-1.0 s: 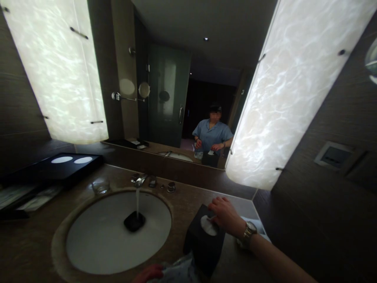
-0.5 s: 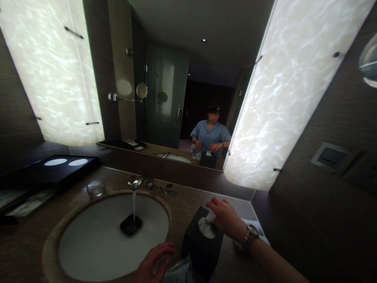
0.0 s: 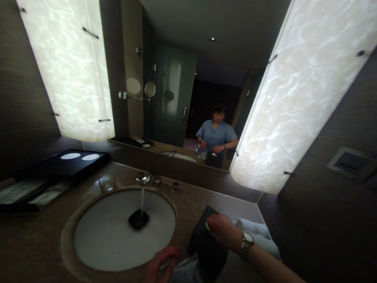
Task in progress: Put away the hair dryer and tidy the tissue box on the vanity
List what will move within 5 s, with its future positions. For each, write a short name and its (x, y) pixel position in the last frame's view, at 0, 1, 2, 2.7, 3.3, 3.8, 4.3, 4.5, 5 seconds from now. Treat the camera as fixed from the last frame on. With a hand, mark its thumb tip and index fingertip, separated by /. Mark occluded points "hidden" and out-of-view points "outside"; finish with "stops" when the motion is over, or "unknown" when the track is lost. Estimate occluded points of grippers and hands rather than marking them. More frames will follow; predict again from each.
white tissue: (209, 226) (233, 191) (168, 279) outside (227, 197) hidden hidden hidden hidden
white tissue: hidden (214, 222) (214, 222) (214, 222) (214, 222) (208, 223) (217, 227) (214, 227) (215, 214)
black tissue box: (207, 244) (207, 244) (207, 244) (207, 244) (207, 244) (207, 244) (207, 244) (207, 244) (210, 223)
left hand: (174, 256)/(179, 254) (196, 192)/(189, 186) (176, 229)/(173, 231) outside/(176, 281) (181, 242)/(185, 233) (198, 223)/(203, 213) (207, 223)/(209, 225) (210, 220)/(208, 225) (203, 211)/(198, 207)
right hand: (214, 227)/(210, 228) (256, 178)/(253, 171) outside/(211, 249) (186, 270)/(176, 274) (230, 208)/(228, 210) (209, 227)/(207, 230) (222, 240)/(226, 221) (217, 237)/(221, 216) (215, 227)/(230, 214)

